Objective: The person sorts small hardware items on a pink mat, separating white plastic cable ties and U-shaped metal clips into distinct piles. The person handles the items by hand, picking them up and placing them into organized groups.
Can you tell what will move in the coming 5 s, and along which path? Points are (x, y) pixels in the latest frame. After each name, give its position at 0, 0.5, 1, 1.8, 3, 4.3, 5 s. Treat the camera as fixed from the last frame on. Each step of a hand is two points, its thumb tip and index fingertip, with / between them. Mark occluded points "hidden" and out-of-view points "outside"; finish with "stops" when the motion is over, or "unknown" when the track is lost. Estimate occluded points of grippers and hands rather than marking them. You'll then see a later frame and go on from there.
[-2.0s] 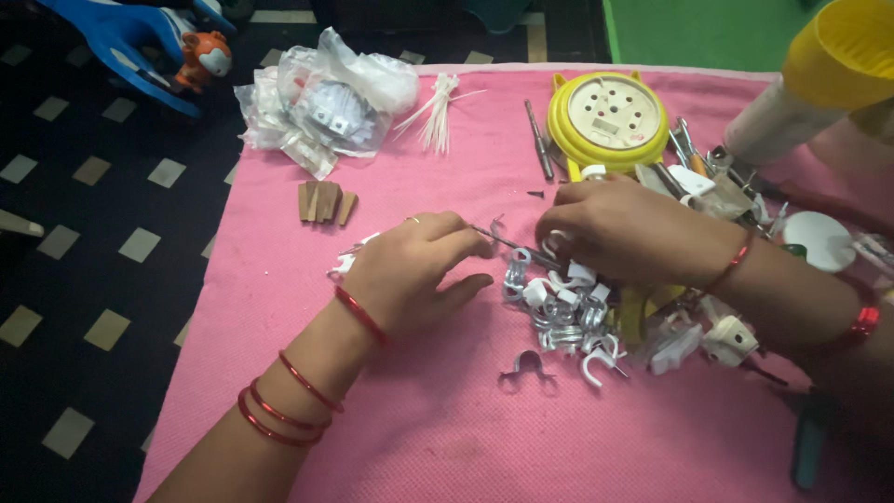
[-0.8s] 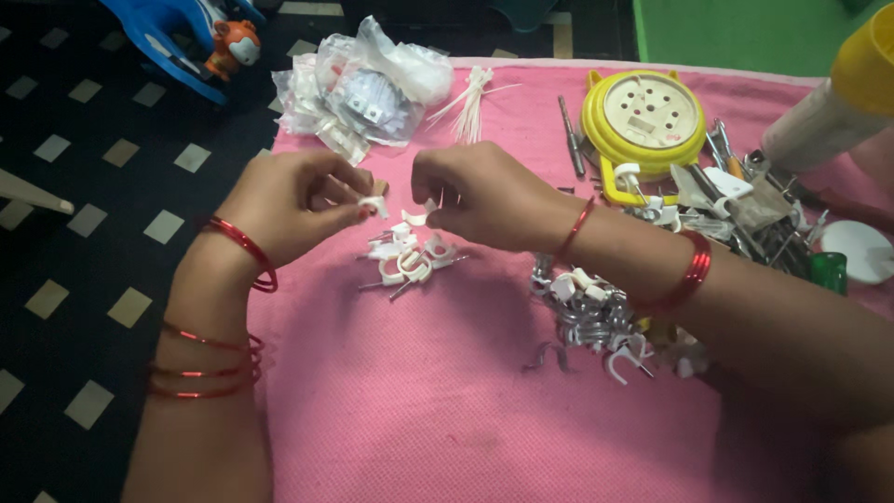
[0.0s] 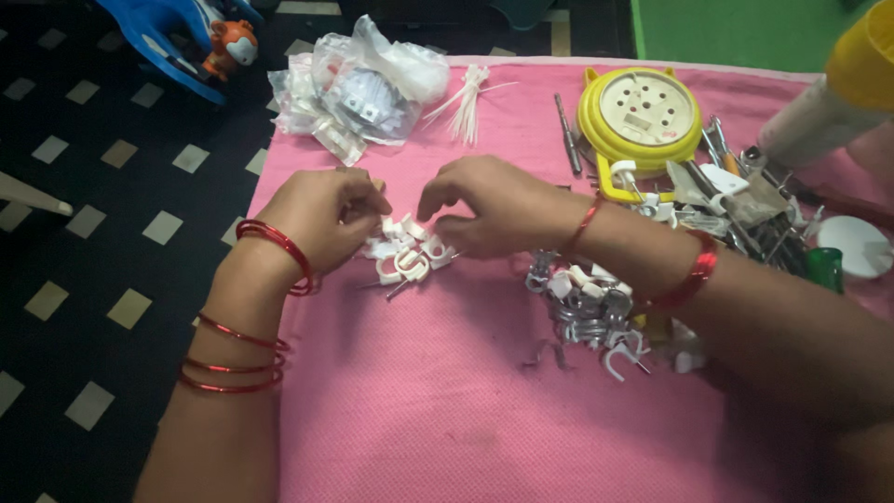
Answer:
white plastic cable clip: hidden hidden (595, 275) (615, 252) (419, 216) hidden hidden
small bunch of white cable clips: hidden hidden hidden hidden hidden (631, 174) (609, 189)
left hand: (380, 214)/(386, 200) (504, 251)/(512, 237) (543, 295)/(555, 270) (403, 199)/(411, 181) (407, 195)/(410, 183) (566, 241)/(555, 234) (582, 201)/(583, 185)
right hand: (441, 232)/(424, 218) (568, 277)/(545, 262) (605, 289)/(579, 265) (593, 280)/(595, 262) (433, 206)/(422, 191) (662, 210)/(642, 193) (634, 211)/(629, 178)

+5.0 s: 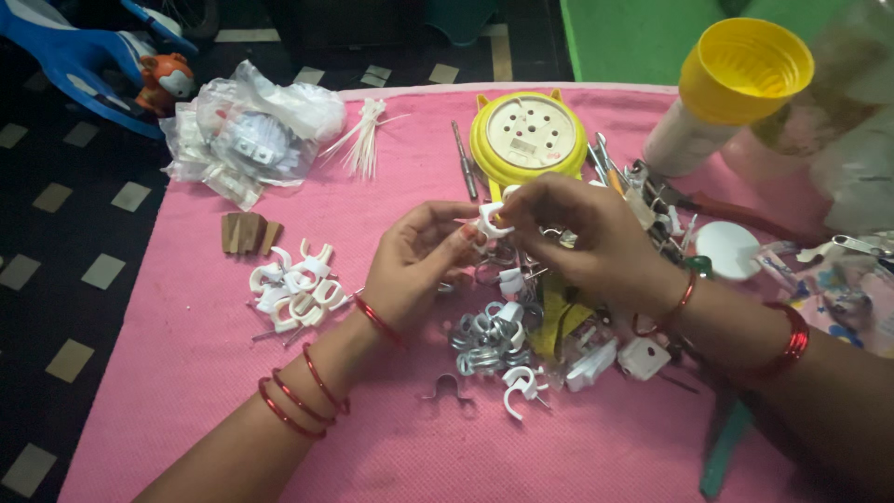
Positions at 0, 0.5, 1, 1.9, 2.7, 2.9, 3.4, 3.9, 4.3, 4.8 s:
small bunch of white cable clips: (493, 219) (450, 219) (460, 218) (450, 225) (451, 233) (462, 239) (446, 230) (454, 235) (438, 244) (224, 284)
white plastic cable clip: hidden hidden hidden hidden (515, 202) (492, 218) hidden hidden hidden hidden
left hand: (469, 233)/(476, 215) (457, 227)/(452, 194) (460, 229)/(471, 193) (463, 235)/(468, 198) (467, 239)/(472, 207) (477, 251)/(481, 210) (464, 238)/(461, 212) (446, 223)/(461, 205) (471, 257)/(467, 213) (261, 309)/(250, 260)
right hand: (515, 240)/(506, 209) (502, 260)/(482, 222) (503, 253)/(503, 222) (512, 235)/(492, 192) (523, 216)/(516, 186) (507, 241)/(505, 199) (519, 238)/(493, 201) (511, 227)/(502, 196) (477, 258)/(456, 204) (373, 283)/(342, 252)

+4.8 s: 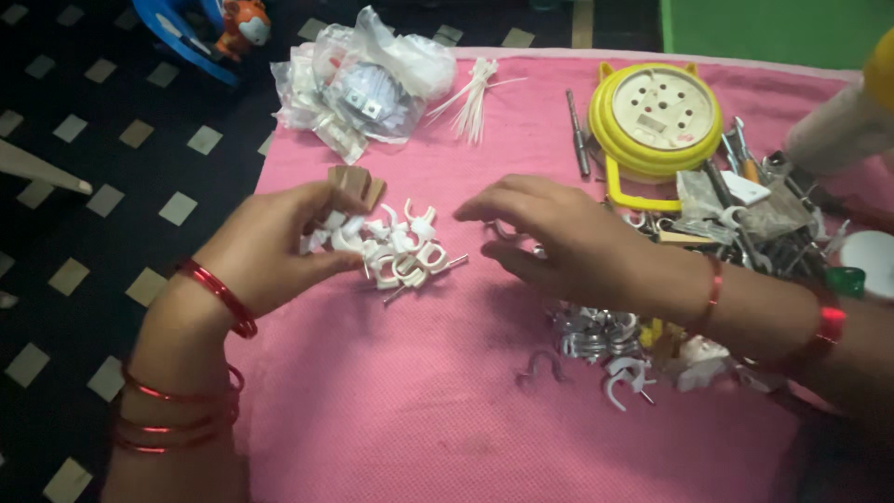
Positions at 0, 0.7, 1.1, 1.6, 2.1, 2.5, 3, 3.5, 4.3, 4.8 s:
small bunch of white cable clips: (335, 235) (343, 249) stops
handful of white cable clips: hidden hidden hidden hidden hidden hidden hidden (623, 233) (644, 223) (643, 218)
left hand: (370, 264)/(361, 214) (353, 265)/(352, 224) (345, 278)/(325, 203) (375, 282)/(364, 201) (588, 252)/(590, 209) (688, 223)/(690, 189) (620, 287)/(627, 246) (616, 238)/(623, 229) (624, 230)/(619, 220) (621, 232)/(629, 206)
right hand: (487, 254)/(462, 218) (438, 250)/(416, 222) (448, 251)/(411, 214) (464, 244)/(423, 212) (723, 231)/(693, 186) (747, 191)/(728, 158) (696, 207)/(699, 185) (639, 327)/(613, 289) (662, 225)/(664, 199) (656, 218)/(679, 202)

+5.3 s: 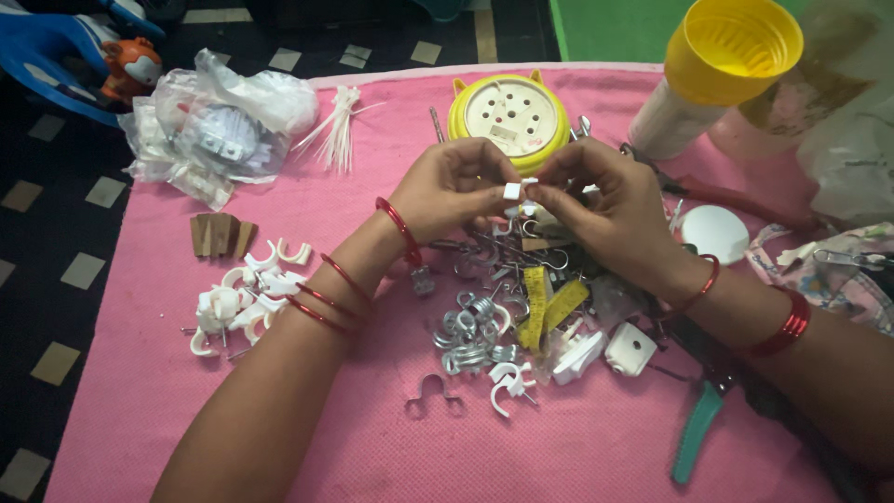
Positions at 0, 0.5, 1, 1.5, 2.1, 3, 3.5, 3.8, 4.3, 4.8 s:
handful of white cable clips: (520, 193) (510, 185) (510, 184) (507, 186) stops
white plastic cable clip: hidden hidden hidden hidden (509, 289) (509, 289) (509, 288) (503, 286) (509, 296) (489, 277)
right hand: (539, 194)/(546, 182) (494, 313)/(481, 278) (511, 299)/(509, 270) (492, 351)/(459, 320) (530, 229)/(521, 202) (535, 205)/(541, 189) (499, 318)/(484, 287) (505, 303)/(506, 273) (514, 326)/(494, 300) (497, 306)/(502, 289)

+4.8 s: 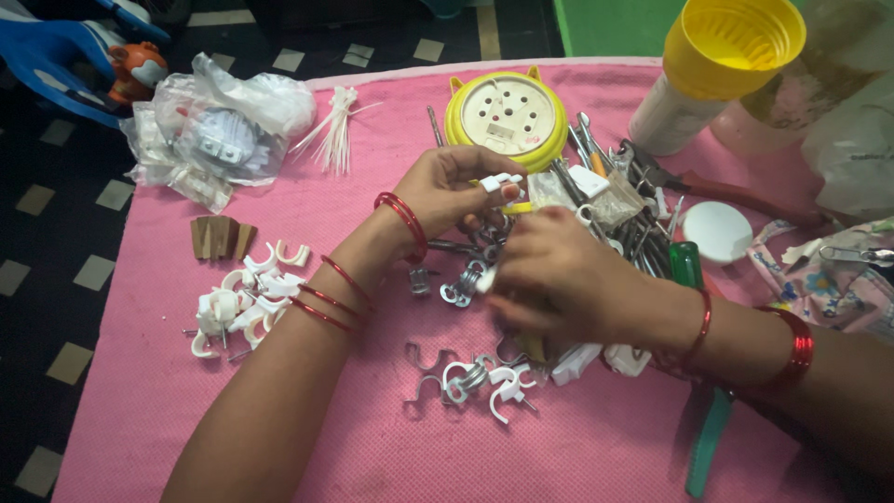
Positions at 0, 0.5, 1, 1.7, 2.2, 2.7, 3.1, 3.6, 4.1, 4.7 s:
large white nail clip: (503, 401) (503, 401) (503, 401) (503, 401) (503, 401) (503, 401) (503, 401) (503, 401) (503, 401) (500, 324)
white U-shaped nail clip: (455, 377) (455, 377) (455, 377) (455, 377) (455, 377) (477, 325) (512, 192) hidden hidden hidden
white plastic cable clip: (486, 281) (519, 179) hidden hidden hidden hidden hidden hidden hidden hidden
stack of metal U-clamps: (471, 379) (471, 379) (471, 379) (471, 379) (509, 342) hidden hidden hidden hidden hidden
left hand: (509, 190)/(517, 174) (508, 192)/(520, 158) (506, 187)/(512, 171) (494, 178)/(499, 161) (493, 180)/(498, 163) (498, 182)/(512, 166) (490, 185)/(516, 164) (497, 195)/(509, 169) (507, 192)/(516, 171) (498, 187)/(521, 161)
right hand: (495, 310)/(499, 293) (534, 190)/(540, 185) (528, 205)/(542, 191) (490, 361)/(483, 325) (489, 376)/(476, 326) (497, 364)/(483, 338) (528, 217)/(534, 204) (526, 203)/(540, 188) (517, 266)/(523, 235) (507, 344)/(485, 315)

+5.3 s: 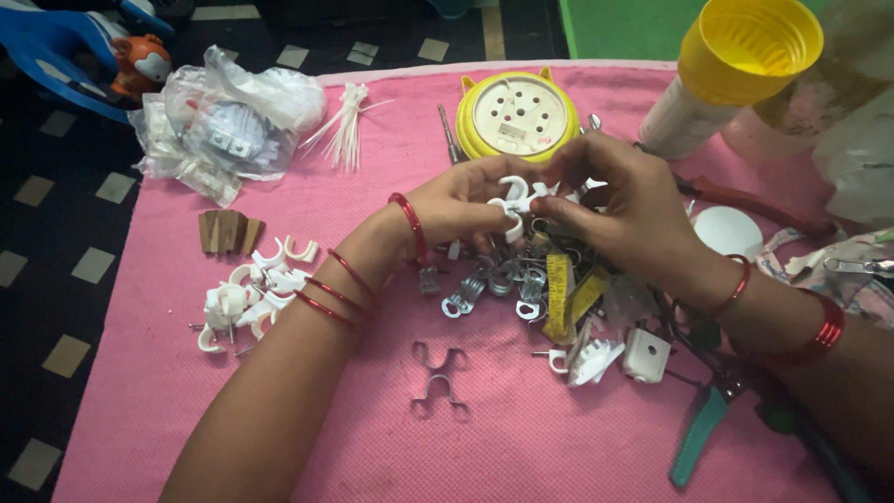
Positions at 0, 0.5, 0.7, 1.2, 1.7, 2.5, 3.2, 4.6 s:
handful of white cable clips: (513, 204) (516, 199) (516, 193) (476, 143) (477, 140) (507, 194) (499, 182) (490, 181)
left hand: (508, 222)/(543, 176) (519, 228)/(541, 180) (522, 217)/(536, 180) (481, 132)/(484, 124) (476, 133)/(489, 116) (518, 207)/(524, 175) (476, 215)/(474, 203) (481, 202)/(483, 181)
right hand: (540, 207)/(550, 176) (544, 205)/(544, 182) (546, 194)/(541, 164) (505, 279)/(483, 234) (477, 277)/(462, 242) (576, 174)/(575, 160) (593, 211)/(592, 188) (530, 245)/(505, 209)

